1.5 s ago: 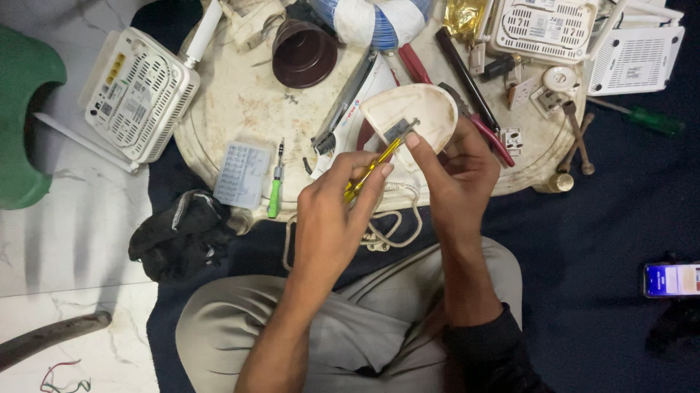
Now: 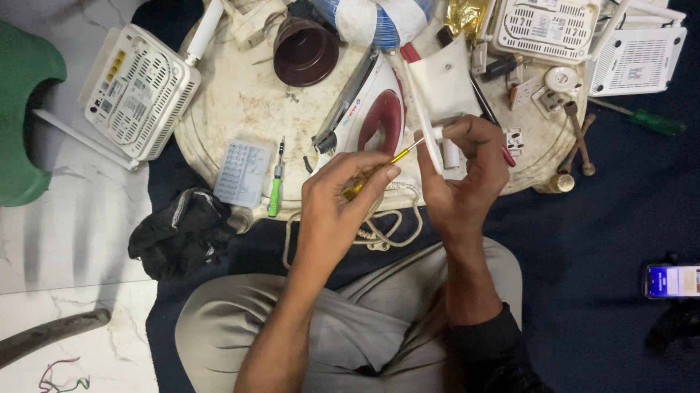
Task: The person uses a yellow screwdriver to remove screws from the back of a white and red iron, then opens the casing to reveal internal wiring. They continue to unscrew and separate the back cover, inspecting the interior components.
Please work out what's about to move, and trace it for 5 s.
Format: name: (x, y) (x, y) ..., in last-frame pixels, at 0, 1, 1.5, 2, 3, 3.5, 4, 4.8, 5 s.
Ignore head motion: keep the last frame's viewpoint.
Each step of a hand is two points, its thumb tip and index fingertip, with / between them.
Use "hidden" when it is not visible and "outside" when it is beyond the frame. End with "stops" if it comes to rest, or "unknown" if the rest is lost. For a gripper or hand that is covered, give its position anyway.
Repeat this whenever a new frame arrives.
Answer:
yellow screwdriver: (377, 170) (377, 176) (378, 175) (368, 170) (361, 167) (366, 168) (348, 150) (337, 158) (336, 159)
white plastic back cover of the iron: (435, 107) (414, 112) (409, 113) (404, 129) (380, 137) (383, 137) (379, 144) (385, 144) (386, 144)
left hand: (391, 173)/(386, 161) (384, 176)/(383, 165) (390, 177)/(383, 164) (384, 169)/(378, 159) (375, 157)/(374, 136) (377, 157)/(373, 138) (370, 153)/(369, 137) (362, 149)/(355, 138) (356, 148)/(349, 135)
right hand: (419, 141)/(452, 132) (415, 143)/(443, 123) (411, 142)/(439, 124) (408, 145)/(427, 116) (390, 155)/(397, 131) (391, 156)/(397, 140) (384, 156)/(390, 139) (387, 158)/(387, 131) (384, 159)/(385, 131)

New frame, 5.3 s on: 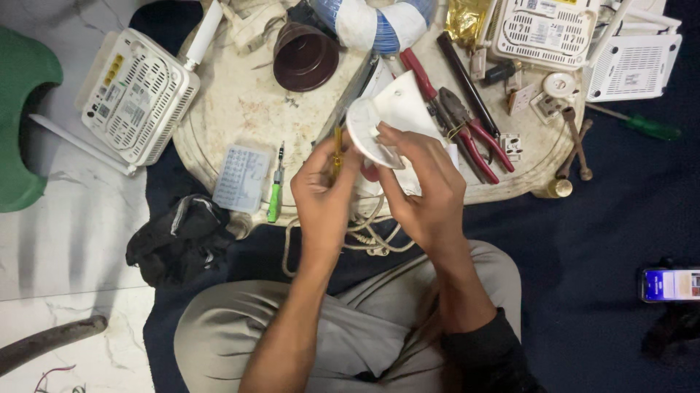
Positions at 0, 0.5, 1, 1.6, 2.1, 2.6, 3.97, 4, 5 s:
yellow screwdriver: (337, 154) (335, 167) (347, 145) (381, 153) (375, 156) (377, 166) (377, 162) (378, 163) (391, 155)
white plastic back cover of the iron: (388, 122) (390, 119) (394, 128) (412, 118) (412, 120) (417, 122) (413, 119) stops
left hand: (353, 148)/(354, 130) (319, 138)/(347, 149) (343, 148)/(358, 117) (380, 169)/(386, 133) (379, 175)/(393, 131) (384, 170)/(374, 138) (387, 163)/(380, 151) (389, 163)/(380, 151) (383, 155)/(403, 165)
right hand: (380, 162)/(388, 123) (382, 159)/(382, 134) (397, 142)/(412, 109) (416, 140)/(435, 108) (418, 140)/(437, 109) (421, 140)/(438, 112) (419, 138)/(435, 109) (419, 138)/(435, 108) (425, 134)/(430, 112)

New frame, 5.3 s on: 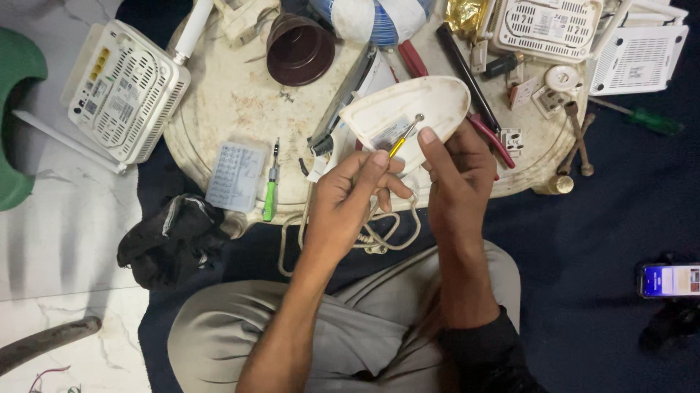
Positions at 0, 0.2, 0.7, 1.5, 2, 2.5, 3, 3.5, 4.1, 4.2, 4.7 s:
yellow screwdriver: (387, 157) (384, 159) (376, 160) (357, 148) (341, 184) (316, 157) (272, 153) (284, 160) (326, 174) (336, 167) (384, 154)
white plastic back cover of the iron: (407, 118) (407, 118) (407, 118) (405, 120) (380, 112) (420, 116) (397, 124) (356, 147) (391, 127) (397, 128) (430, 130)
left hand: (382, 156)/(401, 165) (389, 163)/(381, 156) (381, 164)/(374, 156) (364, 149)/(365, 145) (329, 143)/(354, 128) (329, 155)/(330, 143) (283, 156)/(280, 148) (295, 160)/(286, 154) (330, 185)/(322, 158) (341, 181)/(333, 154) (388, 179)/(389, 143)
right hand: (427, 136)/(431, 113) (425, 135)/(430, 112) (423, 134)/(432, 109) (422, 134)/(431, 108) (379, 163)/(379, 137) (430, 135)/(450, 109) (423, 132)/(427, 109) (384, 142)/(379, 125) (423, 126)/(401, 114) (425, 124)/(400, 114) (491, 112)/(415, 101)

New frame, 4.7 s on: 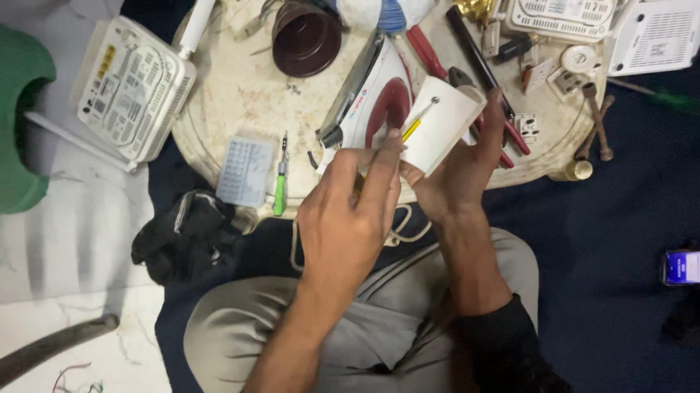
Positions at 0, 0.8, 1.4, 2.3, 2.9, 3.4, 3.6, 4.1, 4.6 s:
yellow screwdriver: (393, 150) (407, 151) (406, 155) (404, 152) (403, 158) (400, 161) (390, 165) (398, 158) (402, 163)
white plastic back cover of the iron: (440, 123) (449, 129) (450, 126) (433, 125) (437, 120) (442, 118) (443, 118) (454, 112) (470, 114)
left hand: (397, 174)/(398, 138) (395, 180)/(412, 142) (403, 171)/(398, 143) (407, 173)/(406, 134) (404, 180)/(396, 143) (405, 175)/(398, 150) (396, 173)/(401, 167) (403, 168)/(388, 146) (388, 160)/(400, 173)
right hand: (503, 103)/(424, 94) (508, 108)/(440, 96) (498, 114)/(442, 80) (480, 124)/(464, 99) (457, 126)/(448, 109) (425, 135)/(455, 111) (426, 130)/(454, 113) (429, 126)/(460, 107) (438, 126)/(468, 117)

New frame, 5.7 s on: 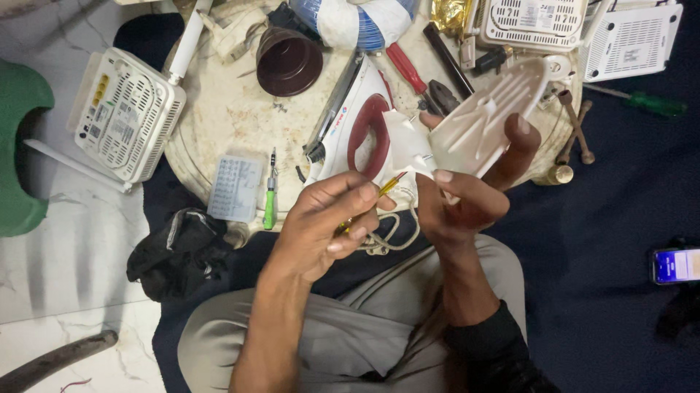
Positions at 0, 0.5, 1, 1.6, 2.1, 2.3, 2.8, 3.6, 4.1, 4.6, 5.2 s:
yellow screwdriver: (371, 201) (359, 198) (363, 190) (349, 179) (352, 182) (349, 186) (353, 179) (360, 176) (361, 172) (358, 181) (362, 173)
white plastic back cover of the iron: (468, 129) (464, 131) (414, 99) (359, 143) (372, 128) (374, 131) (370, 142) (386, 136) (393, 135) (400, 120) (411, 120)
left hand: (365, 191)/(381, 208) (382, 204)/(374, 189) (377, 193)/(355, 175) (353, 194)/(341, 168) (360, 191)/(347, 173) (353, 190)/(348, 185) (363, 184)/(342, 183) (353, 173)/(361, 188) (371, 181)/(358, 162) (354, 171)/(368, 180) (372, 182)/(364, 161)
right hand: (419, 152)/(452, 169) (412, 148)/(445, 171) (418, 152)/(437, 134) (395, 151)/(391, 128) (400, 148)/(397, 126) (399, 147)/(394, 125) (394, 146)/(396, 122) (394, 144)/(394, 121) (400, 143)/(403, 119) (397, 142)/(392, 127) (406, 147)/(416, 137)

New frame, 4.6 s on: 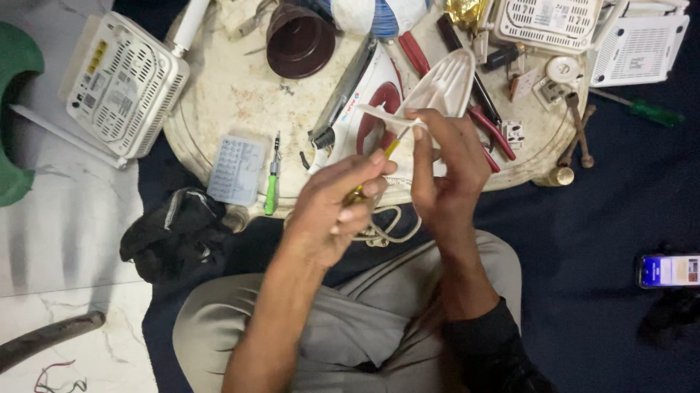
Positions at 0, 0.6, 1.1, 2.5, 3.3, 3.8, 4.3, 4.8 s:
yellow screwdriver: (377, 166) (384, 157) (391, 156) (384, 153) (389, 153) (393, 151) (393, 149) (391, 157)
white plastic back cover of the iron: (427, 104) (437, 104) (432, 107) (425, 123) (435, 111) (437, 110) (427, 112) (436, 111)
left hand: (375, 154)/(387, 165) (394, 167)/(387, 145) (387, 154)/(401, 161) (377, 173)/(391, 140) (390, 150)/(385, 147) (402, 160)/(393, 140) (392, 153)/(389, 148) (399, 169)/(390, 152)
right hand: (421, 127)/(418, 111) (428, 133)/(442, 123) (422, 128)/(439, 113) (429, 126)/(442, 102) (429, 123)/(436, 105) (433, 120)/(443, 104) (427, 121)/(441, 99) (432, 126)/(437, 104)

